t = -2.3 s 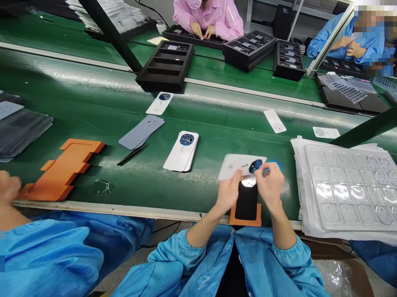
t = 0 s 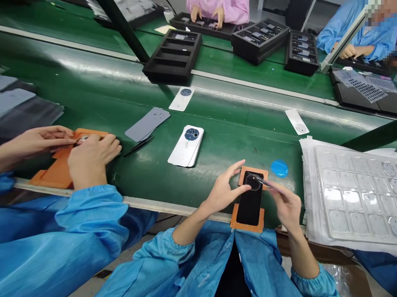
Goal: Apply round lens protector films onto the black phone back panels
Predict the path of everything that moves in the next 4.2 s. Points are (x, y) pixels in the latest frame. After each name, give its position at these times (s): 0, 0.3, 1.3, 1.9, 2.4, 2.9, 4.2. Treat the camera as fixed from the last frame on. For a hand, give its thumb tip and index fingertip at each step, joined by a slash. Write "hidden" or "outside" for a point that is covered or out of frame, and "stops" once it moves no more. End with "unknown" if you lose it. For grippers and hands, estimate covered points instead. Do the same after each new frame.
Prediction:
white phone back panel with grey inner side: (268, 185) (278, 187) (293, 123) stops
white phone back panel with blue camera circle: (186, 145) (186, 145) hidden hidden (211, 147) (211, 160) (244, 169)
round lens protector film: hidden hidden hidden hidden (309, 183) (252, 183) hidden
left hand: (248, 188)/(246, 164) (268, 192)/(270, 192) unknown
right hand: (273, 194)/(266, 185) (282, 186)/(270, 181) (295, 215)/(290, 206) unknown

